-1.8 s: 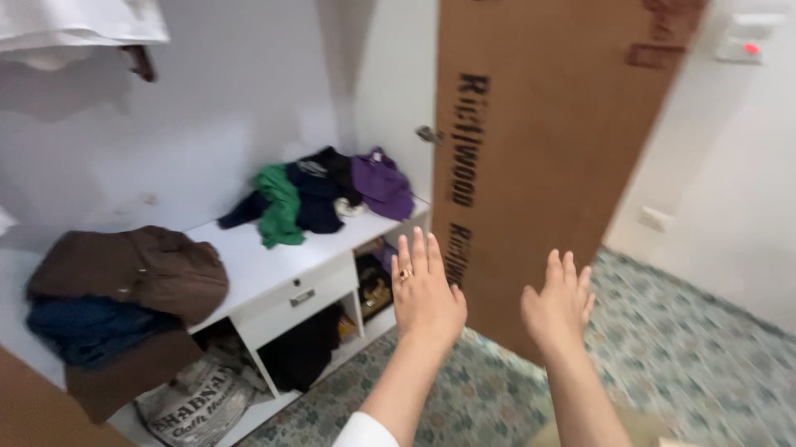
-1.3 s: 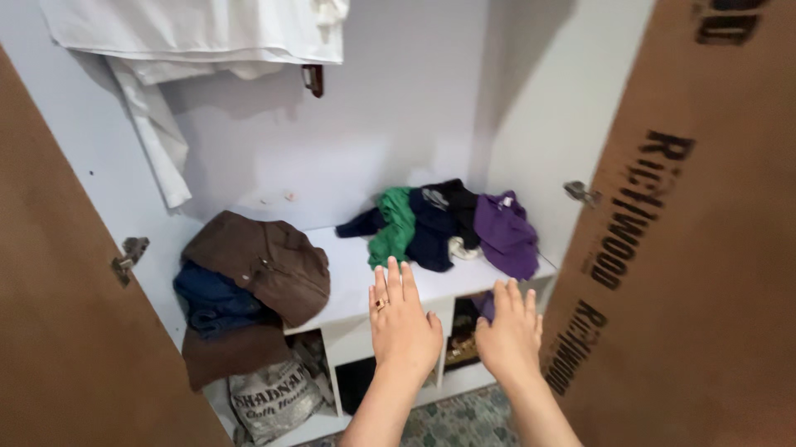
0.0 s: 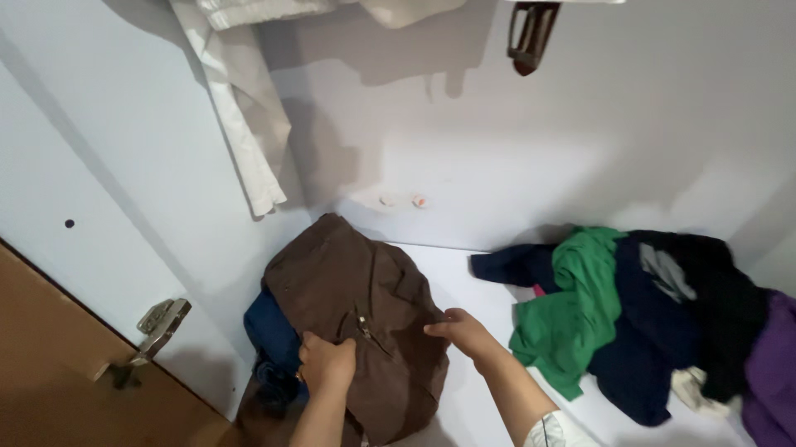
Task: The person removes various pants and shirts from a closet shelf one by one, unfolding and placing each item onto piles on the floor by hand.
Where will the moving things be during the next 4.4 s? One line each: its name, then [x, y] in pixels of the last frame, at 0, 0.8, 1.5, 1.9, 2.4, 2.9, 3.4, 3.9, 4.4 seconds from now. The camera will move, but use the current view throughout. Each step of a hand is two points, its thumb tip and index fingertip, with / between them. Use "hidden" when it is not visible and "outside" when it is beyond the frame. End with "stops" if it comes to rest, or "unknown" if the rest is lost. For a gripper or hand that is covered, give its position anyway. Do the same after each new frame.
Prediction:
brown cargo pants: [367, 323] [361, 291] [429, 290] [479, 268] [604, 263] [634, 312] [651, 371] outside outside
blue jeans: [271, 338] [271, 338] [306, 313] [330, 301] [410, 292] [404, 327] stops
left hand: [354, 343]/[304, 337] [385, 309]/[369, 296] [360, 355]/[339, 306] [361, 321]/[340, 273] [348, 230]/[327, 211] [541, 371]/[497, 313] [518, 316]/[510, 309] [563, 344]/[553, 325] outside/[654, 446]
right hand: [431, 329]/[453, 308] [371, 294]/[396, 287] [465, 264]/[477, 257] [542, 227]/[550, 217] [715, 206]/[725, 195] [730, 244]/[725, 233] [789, 299]/[784, 293] outside outside

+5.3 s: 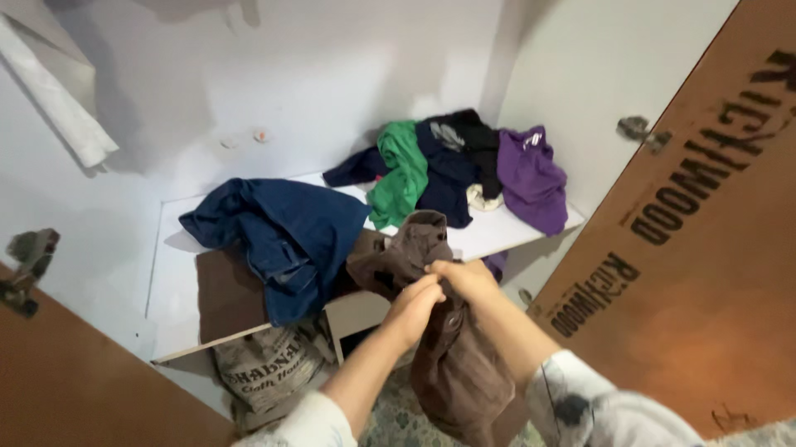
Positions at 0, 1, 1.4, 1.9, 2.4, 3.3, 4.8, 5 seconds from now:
brown cargo pants: [445, 329] [462, 282] [558, 289] [687, 352] outside outside outside outside
blue jeans: [284, 236] [265, 202] [259, 205] [290, 216] [390, 265] hidden hidden hidden
left hand: [435, 284]/[445, 283] [324, 247]/[334, 229] [324, 238]/[332, 218] [402, 254]/[396, 243] outside outside unknown
right hand: [434, 267]/[436, 272] [512, 251]/[515, 242] [626, 237]/[635, 231] [780, 301]/[795, 296] outside outside unknown

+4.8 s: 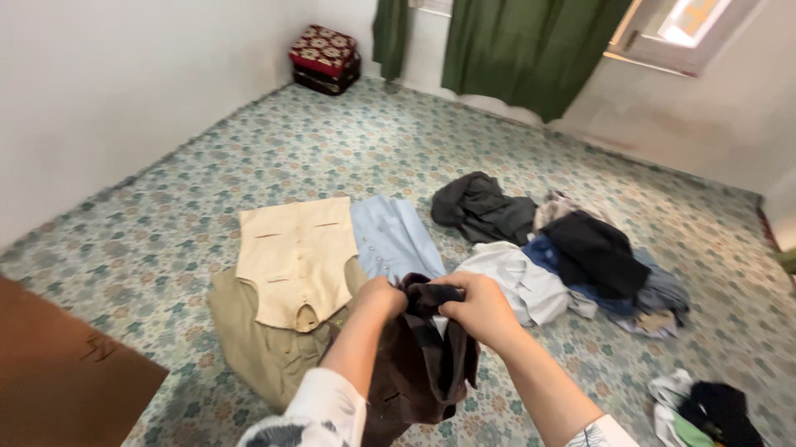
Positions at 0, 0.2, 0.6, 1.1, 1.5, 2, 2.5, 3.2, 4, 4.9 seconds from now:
brown cargo pants: [417, 366] [429, 359] [462, 353] [533, 277] [656, 196] outside outside [780, 31] [705, 93] [665, 137]
left hand: [404, 299]/[387, 293] [396, 306]/[392, 310] [421, 289]/[413, 295] [477, 215]/[467, 216] [561, 139]/[548, 145] [684, 76]/[670, 84] [718, 21]/[707, 26] [708, 3]/[697, 6] [646, 79]/[635, 82] [630, 120]/[624, 124]
right hand: [443, 310]/[430, 287] [490, 298]/[484, 281] [576, 296]/[576, 281] [631, 262]/[622, 242] [728, 181]/[723, 167] outside outside outside [720, 76]/[711, 67] [654, 126]/[655, 128]

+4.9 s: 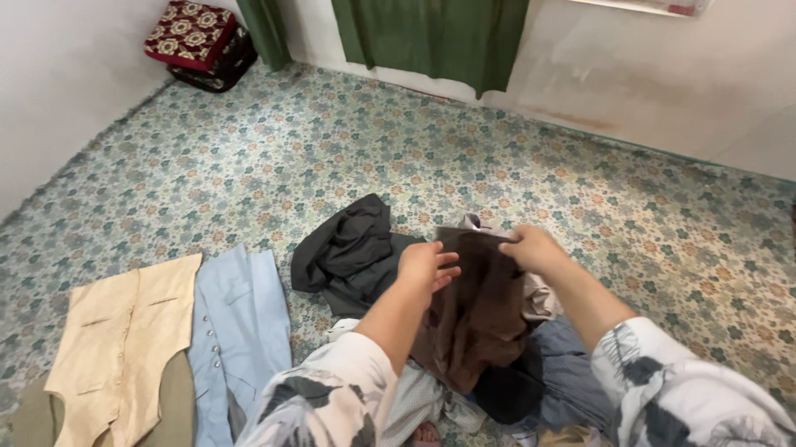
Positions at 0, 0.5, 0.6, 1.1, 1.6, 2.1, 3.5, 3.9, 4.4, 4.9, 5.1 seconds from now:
brown cargo pants: [476, 310] [478, 288] [472, 271] [462, 297] [448, 309] [448, 309] hidden hidden hidden hidden hidden
left hand: [437, 245]/[438, 245] [408, 254]/[414, 257] [402, 251]/[409, 252] [381, 266]/[389, 266] [378, 263]/[378, 265] [234, 280]/[209, 274] unknown
right hand: [500, 247]/[510, 245] [512, 190]/[522, 185] [508, 173]/[519, 166] [526, 249]/[525, 250] [492, 250]/[495, 239] [351, 258]/[364, 228] outside unknown

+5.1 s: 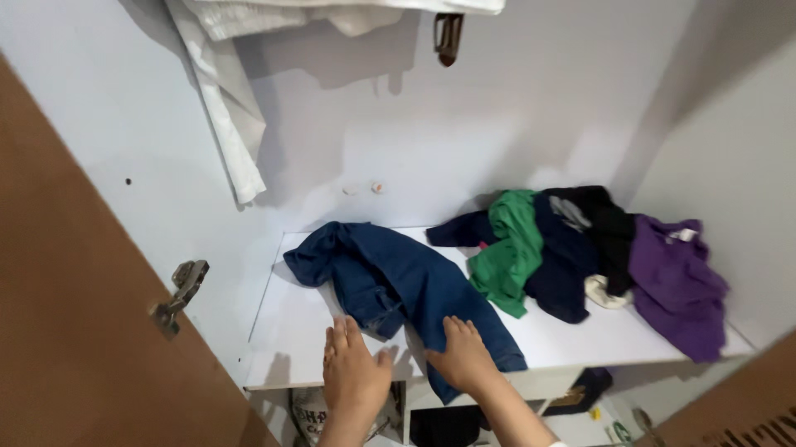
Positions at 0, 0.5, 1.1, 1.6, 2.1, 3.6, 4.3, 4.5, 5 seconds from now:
blue jeans: [398, 288] [398, 288] [377, 262] [413, 292] [471, 314] [485, 340] [641, 439] outside outside
left hand: [385, 352]/[344, 319] [341, 261]/[312, 248] [349, 250]/[336, 236] [366, 251]/[349, 225] [401, 242]/[396, 235] [455, 269]/[446, 265] [616, 332]/[608, 317] [693, 403]/[678, 385] outside
right hand: [429, 353]/[450, 317] [362, 252]/[377, 221] [406, 248]/[408, 241] [469, 250]/[473, 255] [559, 268]/[566, 277] [567, 328]/[575, 327] outside outside unknown

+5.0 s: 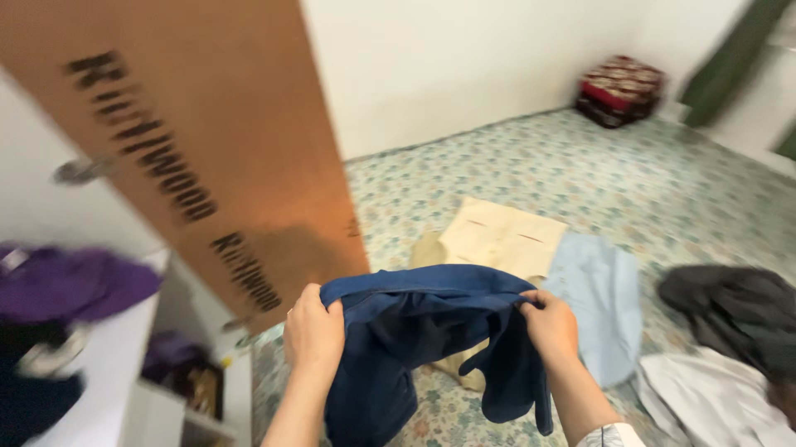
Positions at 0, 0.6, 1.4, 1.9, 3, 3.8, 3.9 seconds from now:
blue jeans: [423, 323] [582, 316] [749, 302] [794, 341] outside outside outside
left hand: [333, 297]/[322, 294] [601, 250]/[587, 242] [608, 274]/[607, 300] outside outside outside outside
right hand: [522, 303]/[523, 298] [605, 331]/[669, 281] outside outside outside outside unknown

